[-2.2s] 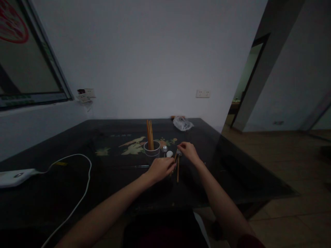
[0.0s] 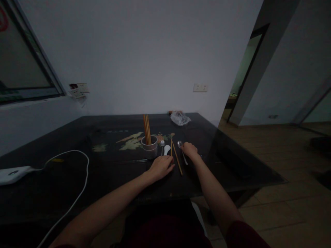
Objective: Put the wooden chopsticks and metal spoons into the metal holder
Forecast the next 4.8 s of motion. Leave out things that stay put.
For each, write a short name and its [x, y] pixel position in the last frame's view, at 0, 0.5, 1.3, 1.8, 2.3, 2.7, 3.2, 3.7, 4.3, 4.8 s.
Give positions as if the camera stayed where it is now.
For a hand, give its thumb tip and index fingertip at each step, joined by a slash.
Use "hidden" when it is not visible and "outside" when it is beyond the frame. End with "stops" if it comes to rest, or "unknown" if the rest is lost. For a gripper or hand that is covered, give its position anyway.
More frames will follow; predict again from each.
pair of wooden chopsticks: [176, 157] [176, 157] [174, 156] [174, 156] [174, 156] [173, 155] [174, 157] [173, 151] [171, 149] [173, 140]
left hand: [173, 165]/[172, 164] [172, 163]/[171, 163] [172, 163]/[169, 164] [172, 165]/[171, 163] [173, 165]/[173, 163] [172, 163]/[171, 162] [172, 162]/[171, 163] [174, 157]/[173, 159] [174, 156]/[173, 158] [172, 154]/[173, 155]
right hand: [181, 146]/[183, 148] [181, 145]/[184, 147] [173, 147]/[175, 149] [170, 148]/[174, 149] [172, 149]/[174, 149] [173, 149]/[175, 150] [173, 150]/[174, 150] [172, 143]/[174, 147] [170, 138]/[169, 141] [171, 137]/[170, 136]

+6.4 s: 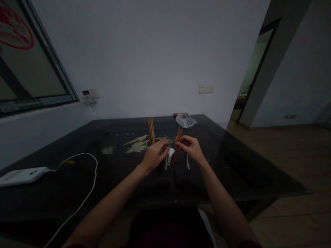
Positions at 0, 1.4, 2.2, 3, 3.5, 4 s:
pair of wooden chopsticks: [177, 145] [173, 123] [158, 132] stops
left hand: [168, 149]/[170, 145] [159, 155]/[154, 143] stops
right hand: [175, 143]/[178, 144] [172, 117]/[174, 119] [156, 129]/[158, 129] [155, 131]/[158, 132] [155, 132]/[157, 132] [156, 131]/[158, 129]

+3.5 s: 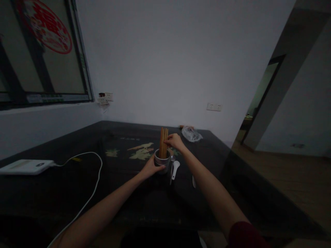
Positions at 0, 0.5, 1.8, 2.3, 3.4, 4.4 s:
slim metal spoon: [172, 171] [172, 171] [172, 171] [173, 163] [181, 169] [180, 177]
white ceramic spoon: [175, 169] [175, 169] [175, 169] [177, 167] [185, 173] [188, 177]
left hand: [165, 166]/[161, 152] [165, 167]/[161, 152] [158, 156]/[160, 154] [177, 176]/[176, 173] [182, 184]/[178, 178] [182, 172]/[180, 173]
right hand: [164, 142]/[165, 142] [165, 141]/[167, 139] [192, 155]/[191, 158] stops

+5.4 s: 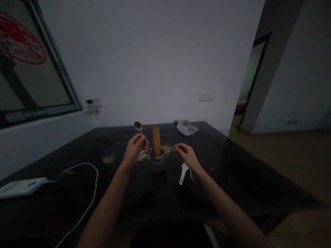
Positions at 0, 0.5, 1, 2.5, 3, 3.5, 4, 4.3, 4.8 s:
slim metal spoon: [145, 138] [144, 141] [150, 146] [152, 149] stops
left hand: [146, 137]/[145, 140] [146, 140]/[146, 140] [153, 145]/[151, 146] [152, 146]/[152, 150] stops
right hand: [175, 146]/[174, 148] [160, 156]/[165, 145] [154, 167]/[159, 148] stops

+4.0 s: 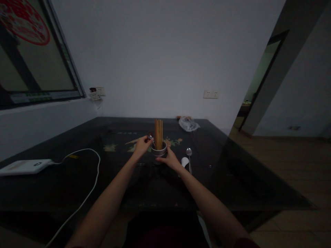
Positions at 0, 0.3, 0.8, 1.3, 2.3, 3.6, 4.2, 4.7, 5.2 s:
large metal spoon: [189, 159] [189, 159] [189, 159] [189, 159] [189, 159] [190, 160] [192, 160] [194, 153] [176, 129]
left hand: [154, 140]/[152, 141] [154, 139]/[153, 140] [153, 139]/[152, 140] [153, 139]/[152, 139] [141, 132]/[140, 131] [181, 172]/[182, 171] [180, 173]/[182, 170] [175, 166]/[178, 165] unknown
right hand: [156, 159]/[161, 144] [156, 159]/[161, 143] [156, 159]/[161, 143] [156, 159]/[161, 144] [157, 158]/[163, 141] [188, 153]/[192, 152] [190, 156]/[191, 154] [192, 148]/[193, 149] [179, 127]/[179, 130]

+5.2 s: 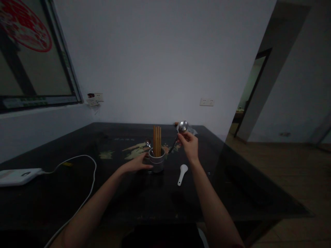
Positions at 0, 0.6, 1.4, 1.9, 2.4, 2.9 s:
large metal spoon: [177, 138] [162, 146] [160, 149] [161, 149] [162, 149] [159, 149]
right hand: [178, 134]/[179, 137] [161, 147]/[163, 149] [163, 148]/[160, 151] [167, 146]/[164, 148] [168, 146]/[166, 142] [166, 149]/[163, 140]

